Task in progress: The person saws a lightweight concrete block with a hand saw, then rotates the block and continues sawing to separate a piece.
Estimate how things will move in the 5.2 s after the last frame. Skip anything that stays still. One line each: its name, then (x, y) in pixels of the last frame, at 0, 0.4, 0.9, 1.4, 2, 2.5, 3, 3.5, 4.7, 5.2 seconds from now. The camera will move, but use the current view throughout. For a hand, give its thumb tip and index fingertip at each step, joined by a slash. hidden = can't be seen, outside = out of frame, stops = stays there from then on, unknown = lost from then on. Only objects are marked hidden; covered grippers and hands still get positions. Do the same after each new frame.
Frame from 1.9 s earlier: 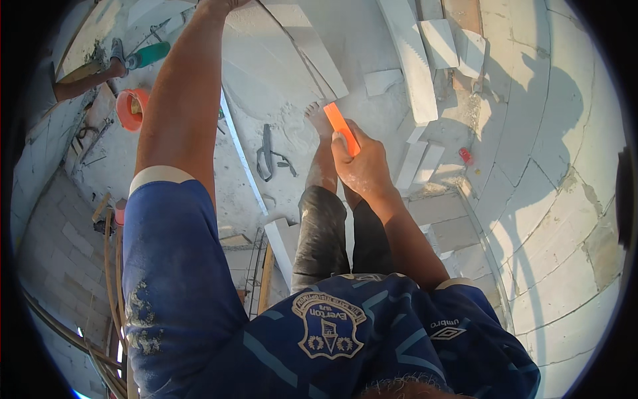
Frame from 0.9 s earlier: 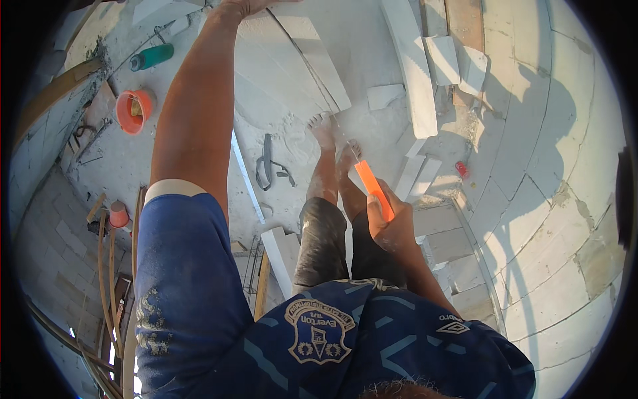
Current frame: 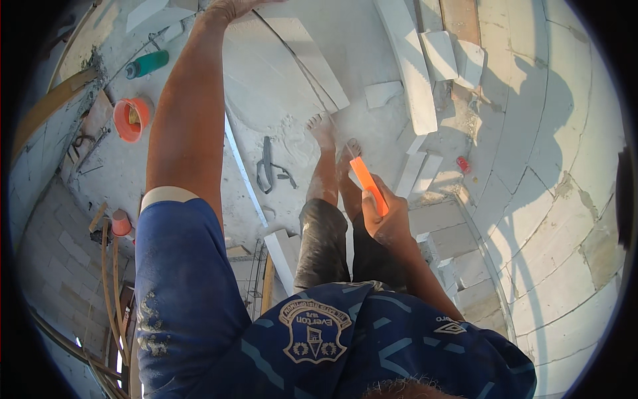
hand saw with orange handle: (356, 161) (360, 171) (352, 152) (333, 110) (307, 78) (324, 105) (339, 136) (350, 158) (328, 108) (360, 166)
large white lightweight concrete block: (279, 66) (279, 66) (279, 65) (279, 63) (273, 60) (280, 61) (275, 63) (275, 60) (276, 84) (275, 79)
left hand: (281, 1)/outside (277, 3)/outside (274, 1)/outside (272, 3)/outside (274, 0)/outside outside outside outside outside outside
right hand: (357, 168)/(355, 149) (359, 175)/(359, 154) (351, 153)/(353, 138) (342, 138)/(341, 124) (318, 108)/(322, 104) (334, 130)/(335, 119) (340, 150)/(346, 129) (345, 165)/(352, 143) (341, 132)/(340, 121) (353, 158)/(355, 146)

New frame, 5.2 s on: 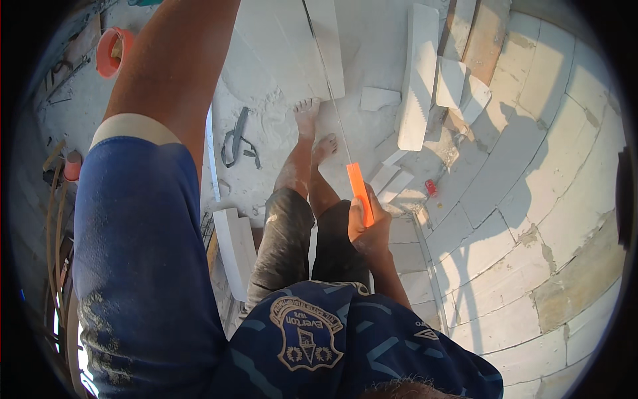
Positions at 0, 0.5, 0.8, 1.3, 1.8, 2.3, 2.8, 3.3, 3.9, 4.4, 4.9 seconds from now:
hand saw with orange handle: (353, 168) (355, 161) (340, 116) (347, 145) (351, 163) (353, 148) (339, 105) (327, 69) (335, 109) (326, 82) (380, 251)
large white lightweight concrete block: (287, 48) (289, 53) (286, 55) (284, 44) (290, 38) (290, 38) (290, 36) (290, 30) (289, 24) (294, 26) (294, 31)
right hand: (349, 159)/(352, 146) (351, 161)/(354, 142) (343, 139)/(345, 126) (348, 154)/(351, 136) (352, 164)/(356, 150) (349, 147)/(353, 131) (341, 134)/(345, 121) (335, 113)/(338, 106) (335, 135)/(341, 123) (322, 111)/(333, 98) (377, 262)/(384, 248)

